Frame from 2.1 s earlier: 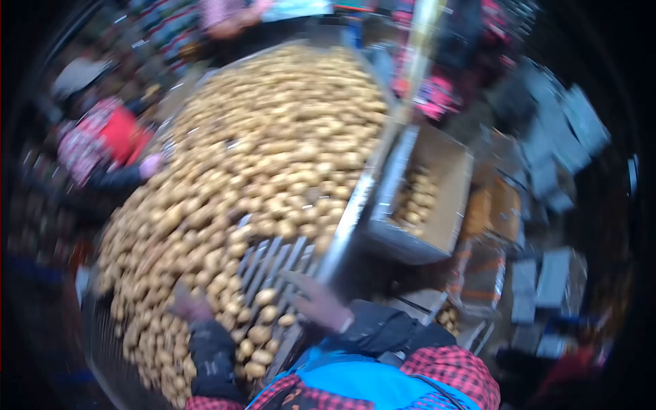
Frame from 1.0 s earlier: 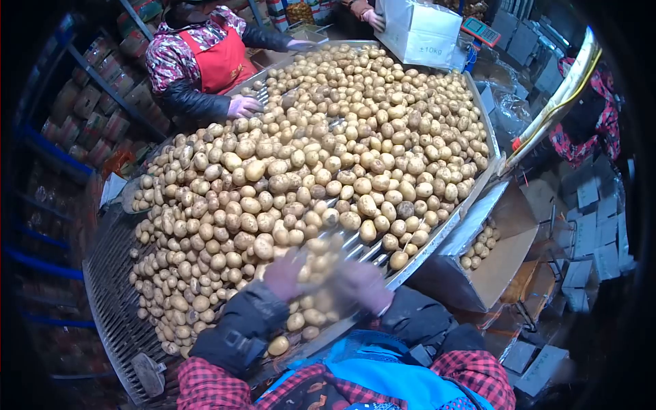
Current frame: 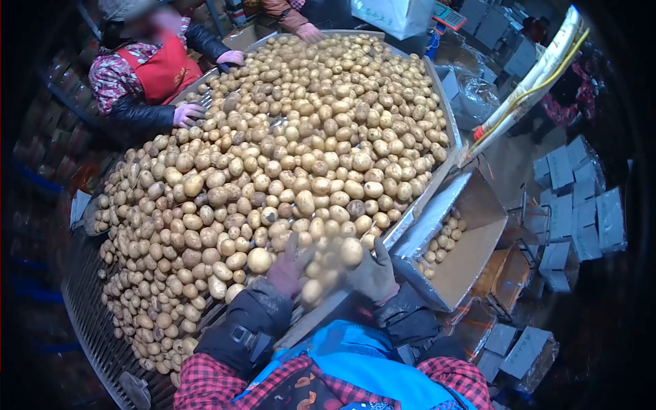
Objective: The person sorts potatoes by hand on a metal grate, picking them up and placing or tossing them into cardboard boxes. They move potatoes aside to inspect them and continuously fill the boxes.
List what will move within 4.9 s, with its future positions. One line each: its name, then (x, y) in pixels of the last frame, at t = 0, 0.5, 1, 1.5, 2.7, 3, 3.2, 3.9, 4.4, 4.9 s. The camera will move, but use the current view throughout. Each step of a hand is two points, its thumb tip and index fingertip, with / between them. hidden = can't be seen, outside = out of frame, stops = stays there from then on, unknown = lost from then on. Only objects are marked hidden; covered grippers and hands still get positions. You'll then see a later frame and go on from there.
round pale yellow potato: (352, 251) (447, 237) hidden hidden hidden hidden hidden hidden hidden hidden
round yellow potato: hidden hidden hidden hidden hidden (383, 152) (355, 207) (430, 241) hidden hidden
large pale potato: hidden hidden hidden hidden hidden hidden hidden hidden (293, 182) (298, 219)
left hand: (303, 275)/(315, 246) (304, 282)/(298, 238) (330, 275)/(307, 231) (350, 199)/(334, 161) (307, 274)/(285, 239) (320, 248)/(300, 213) (352, 248)/(323, 203) (280, 274)/(255, 248) (210, 275)/(196, 266) (211, 274)/(196, 265)
right hand: (378, 238)/(344, 236) (441, 230)/(443, 219) (353, 194)/(358, 176) (363, 171)/(366, 154) (370, 145)/(374, 127) (384, 162)/(384, 140) (364, 208)/(355, 188) (432, 242)/(432, 227) (302, 192)/(293, 174) (300, 229)/(296, 200)

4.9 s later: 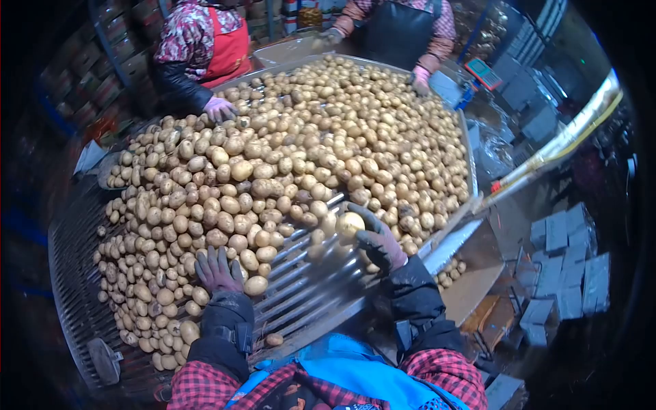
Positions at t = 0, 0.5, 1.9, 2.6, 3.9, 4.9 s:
large pale potato: (351, 225) (506, 377) hidden hidden hidden hidden
oblong pale potato: hidden hidden (256, 285) (256, 285) (281, 279) (246, 276)
left hand: (235, 261)/(222, 249) (231, 252)/(218, 239) (220, 275)/(199, 258) (312, 300)/(315, 288) (281, 275)/(284, 266) (242, 289)/(240, 264)
right hand: (355, 234)/(350, 209) (506, 382)/(517, 373) (298, 203)/(300, 188) (338, 293)/(307, 285) (379, 307)/(378, 294) (442, 263)/(448, 251)

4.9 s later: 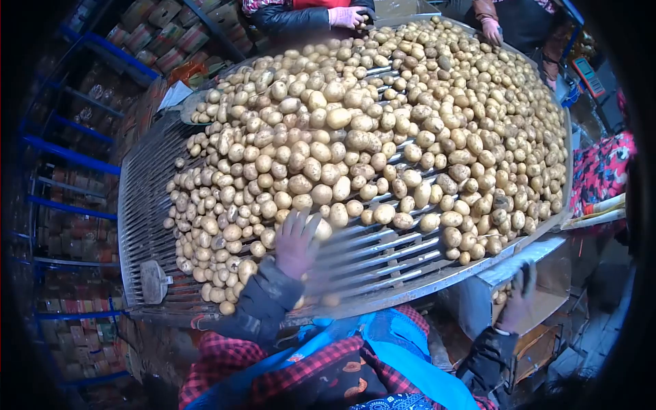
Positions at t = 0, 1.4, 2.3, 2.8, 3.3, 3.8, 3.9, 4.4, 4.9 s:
left hand: (314, 242)/(319, 215) (322, 237)/(313, 213) (318, 210)/(304, 184) (321, 209)/(306, 184) (321, 208)/(305, 185) (327, 160)/(316, 129) (342, 173)/(334, 142) (353, 262)/(357, 240) (380, 198)/(386, 179)
right hand: (518, 274)/(528, 262) (502, 269)/(517, 256) (392, 164)/(401, 138) (414, 121)/(411, 105) (490, 345)/(496, 348) (467, 308)/(479, 294) (441, 249)/(451, 230) (422, 189)/(422, 182) (452, 201)/(455, 190)

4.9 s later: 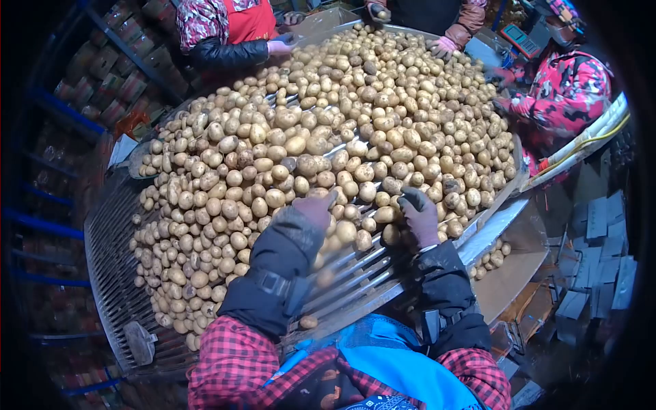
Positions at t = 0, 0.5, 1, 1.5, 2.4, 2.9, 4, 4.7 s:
handful of small potatoes: hidden hidden hidden hidden (328, 280) (337, 289) (430, 306) (391, 300)
left hand: (329, 215)/(331, 195) (339, 216)/(334, 201) (270, 217)/(277, 215) (341, 222)/(338, 212) (307, 286)/(297, 258) (301, 284)/(304, 262) (286, 262)/(288, 252) (379, 299)/(388, 266)
right hand: (401, 199)/(401, 187) (343, 244)/(349, 225) (343, 227)/(339, 217) (349, 226)/(348, 213) (337, 276)/(318, 267) (344, 290)/(333, 276) (445, 288)/(427, 283) (388, 297)/(381, 275)

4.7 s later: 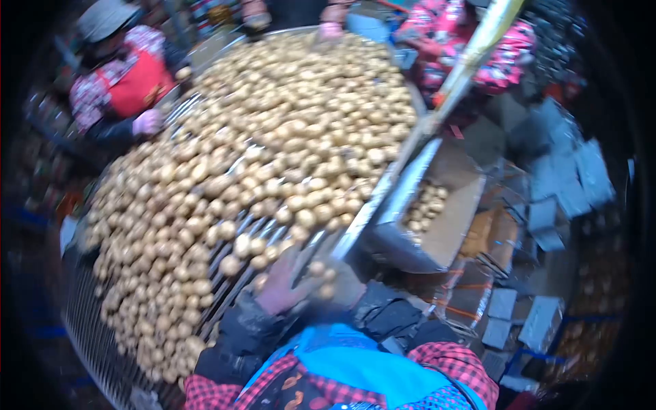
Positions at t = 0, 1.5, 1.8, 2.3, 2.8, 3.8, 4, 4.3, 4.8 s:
tan potato: hidden hidden hidden hidden (218, 163) (395, 201) hidden hidden hidden
left hand: (312, 281)/(304, 248) (218, 220)/(195, 194) (234, 180)/(210, 158) (258, 245)/(246, 222) (204, 269)/(182, 260) stops
right hand: (318, 276)/(304, 258) (299, 257)/(294, 236) (302, 256)/(296, 236) (303, 246)/(301, 237) (215, 174)/(216, 154) (387, 199)/(388, 189) (406, 179)/(421, 159) (257, 156)/(255, 149) (241, 162)/(234, 152)

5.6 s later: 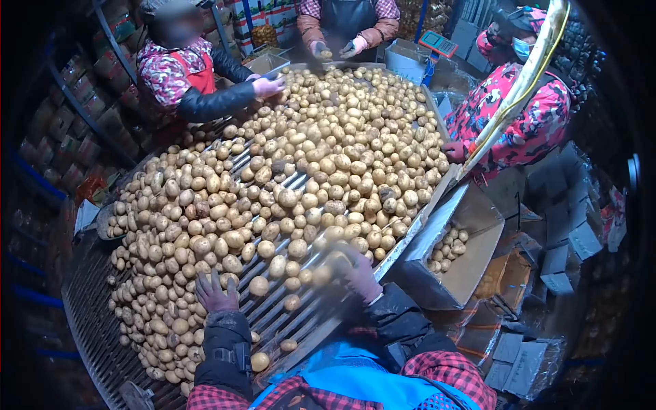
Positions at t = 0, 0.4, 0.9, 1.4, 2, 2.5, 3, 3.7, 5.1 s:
oval tan potato: hidden hidden (357, 244) (357, 244) (353, 249) (439, 230) hidden hidden hidden
right hand: (329, 270)/(332, 255) (339, 256)/(325, 246) (353, 247)/(329, 248) (381, 245)/(390, 222) (361, 249)/(347, 242) (451, 231)/(425, 221) (281, 217)/(282, 192) (289, 175)/(289, 155) (449, 229)/(457, 219)

